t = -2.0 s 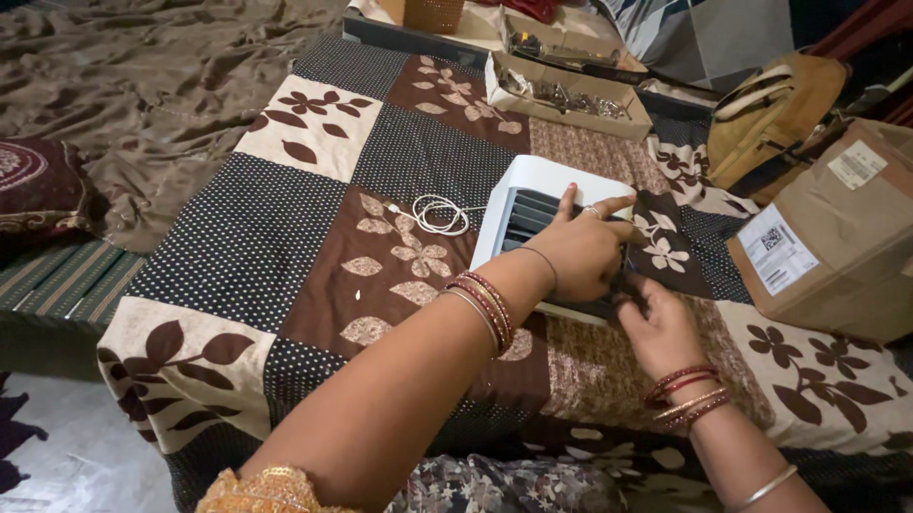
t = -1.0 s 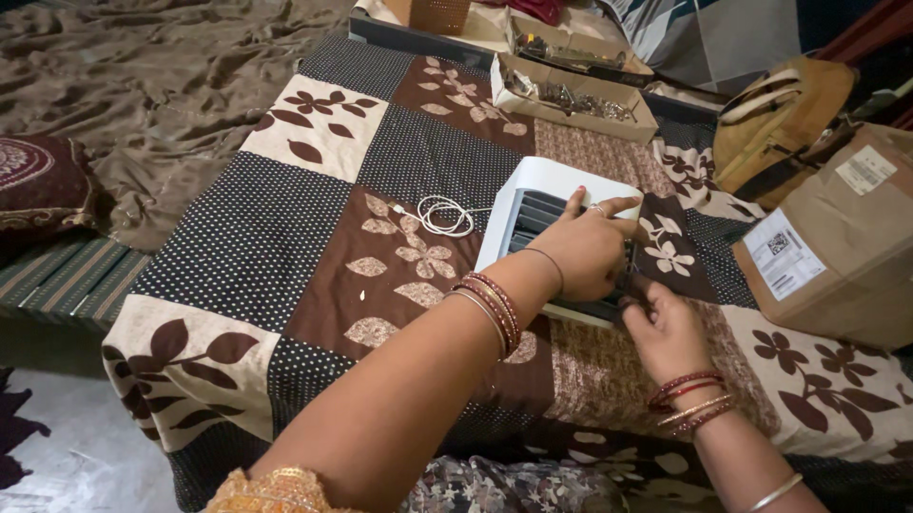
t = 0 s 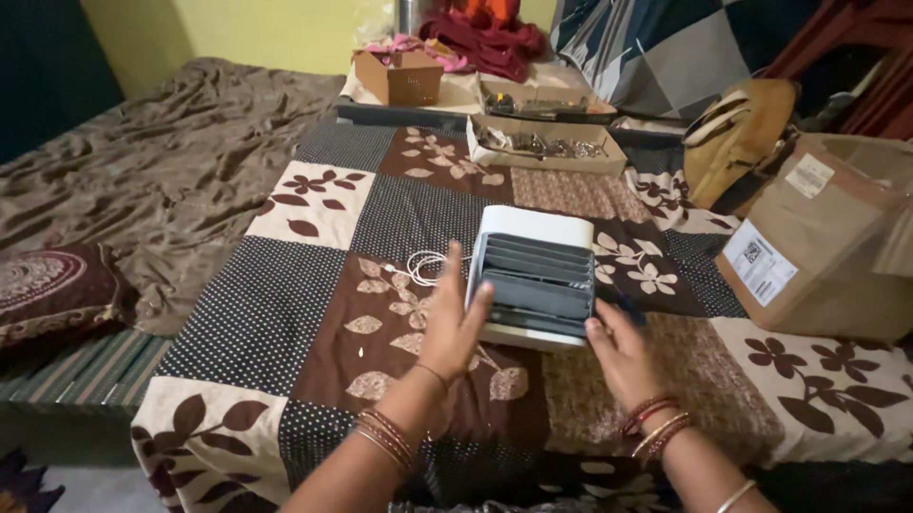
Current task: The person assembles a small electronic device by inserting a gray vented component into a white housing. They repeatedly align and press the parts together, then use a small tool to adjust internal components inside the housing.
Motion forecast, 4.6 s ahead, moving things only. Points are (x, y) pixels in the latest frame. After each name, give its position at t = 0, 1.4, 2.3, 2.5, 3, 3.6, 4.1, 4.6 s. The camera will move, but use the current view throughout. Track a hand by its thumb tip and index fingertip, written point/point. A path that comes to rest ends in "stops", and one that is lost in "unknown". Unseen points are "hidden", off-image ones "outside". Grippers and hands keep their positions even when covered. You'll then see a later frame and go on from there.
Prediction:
white mini air cooler with gray vent: (532, 276) (530, 302) (534, 298) (534, 298) (536, 298) (536, 301) (534, 315) (538, 319)
left hand: (491, 287)/(457, 242) (472, 315)/(467, 301) (474, 313)/(467, 296) (473, 314)/(468, 296) (477, 316)/(473, 297) (479, 317)/(476, 300) (488, 321)/(479, 296) (508, 323)/(513, 324)
right hand: (588, 322)/(586, 297) (512, 306)/(517, 301) (513, 306)/(522, 304) (512, 306)/(521, 303) (510, 301)/(522, 305) (509, 306)/(516, 306) (552, 315)/(552, 304) (590, 307)/(602, 294)

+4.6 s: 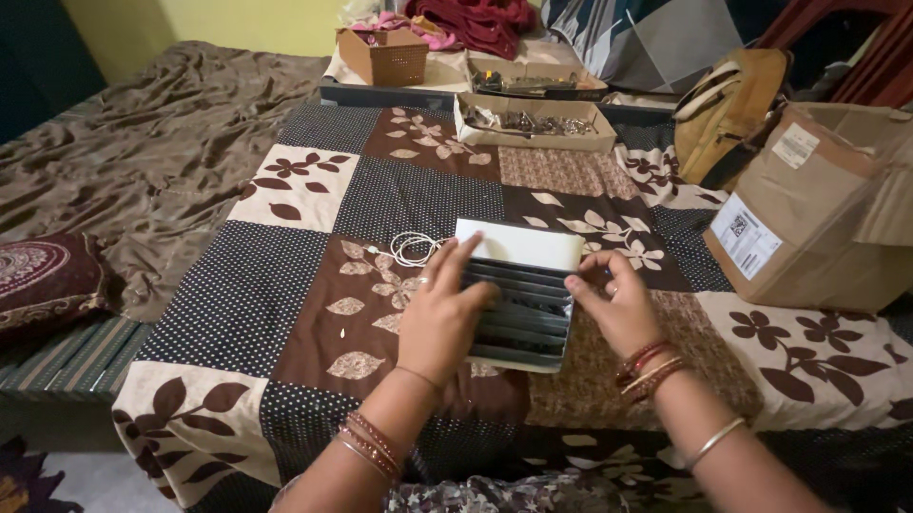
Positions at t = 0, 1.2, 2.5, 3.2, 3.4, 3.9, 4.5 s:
left hand: (482, 299)/(488, 299) (518, 300)/(525, 290) (517, 292)/(525, 284) (517, 292)/(521, 290) (507, 290)/(513, 284) (459, 283)/(444, 259) (461, 292)/(428, 247)
right hand: (566, 280)/(579, 266) (575, 297)/(585, 275) (570, 319)/(574, 307) (570, 319)/(579, 306) (565, 316)/(573, 303) (566, 290)/(574, 308) (558, 300)/(578, 280)

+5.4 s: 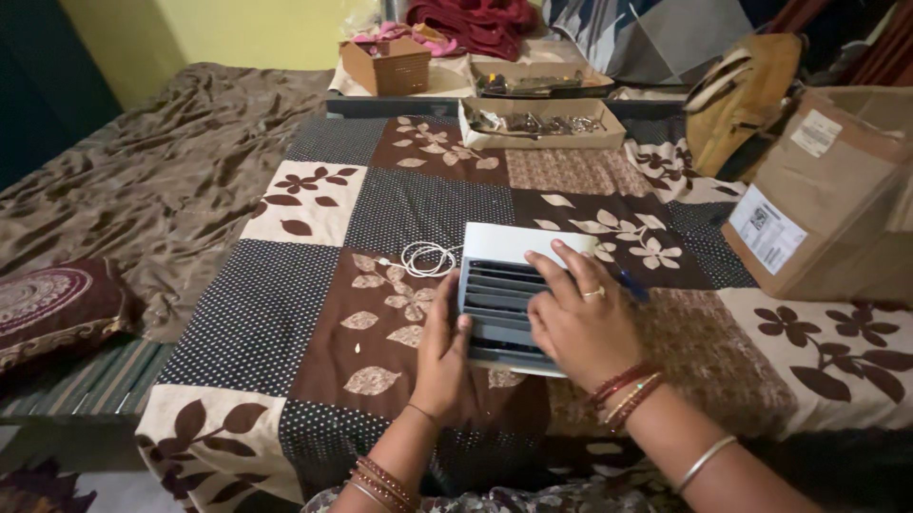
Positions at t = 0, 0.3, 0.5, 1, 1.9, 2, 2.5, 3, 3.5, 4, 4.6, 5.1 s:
white mini air cooler with gray vent: (521, 298) (521, 296) (521, 292) (522, 289) (518, 290) (518, 289) (519, 282) (521, 280) (521, 281) (514, 281) (520, 276) (521, 277)
gray vent slat: hidden hidden hidden hidden hidden hidden (501, 266) (499, 265) (543, 249) (495, 208) (517, 293) (533, 268)
right hand: (530, 314)/(543, 312) (539, 312)/(548, 313) (536, 306)/(549, 311) (488, 309)/(495, 305) (518, 309)/(523, 310) (519, 308)/(525, 306) (514, 297)/(524, 290) (518, 295)/(527, 294) (551, 258)/(547, 253) (523, 227)/(518, 221) (556, 298)/(544, 286) (571, 281)/(560, 260)

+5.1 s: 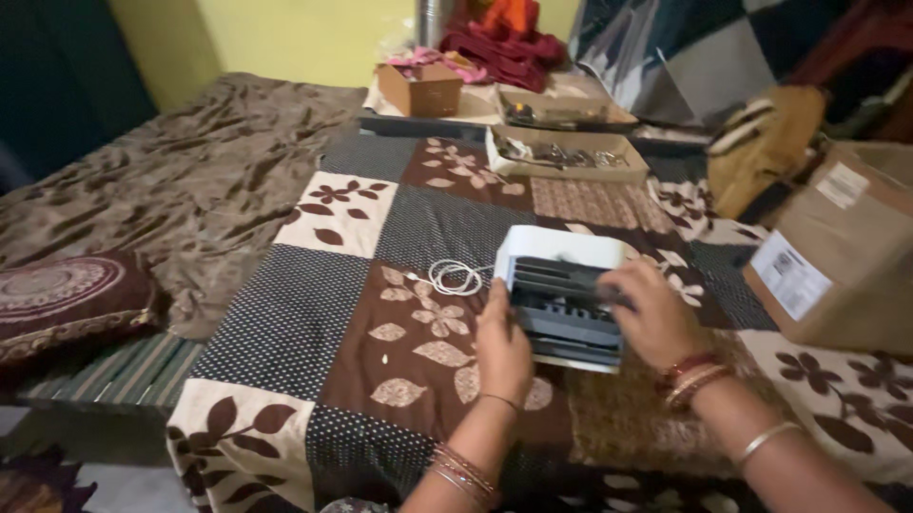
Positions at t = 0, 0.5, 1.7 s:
gray vent slat: (578, 289) hidden (561, 298)
left hand: (506, 325)/(499, 279) (545, 341)/(524, 287) (521, 308)/(514, 278)
right hand: (615, 304)/(605, 283) (702, 290)/(702, 297) (576, 303)/(571, 299)

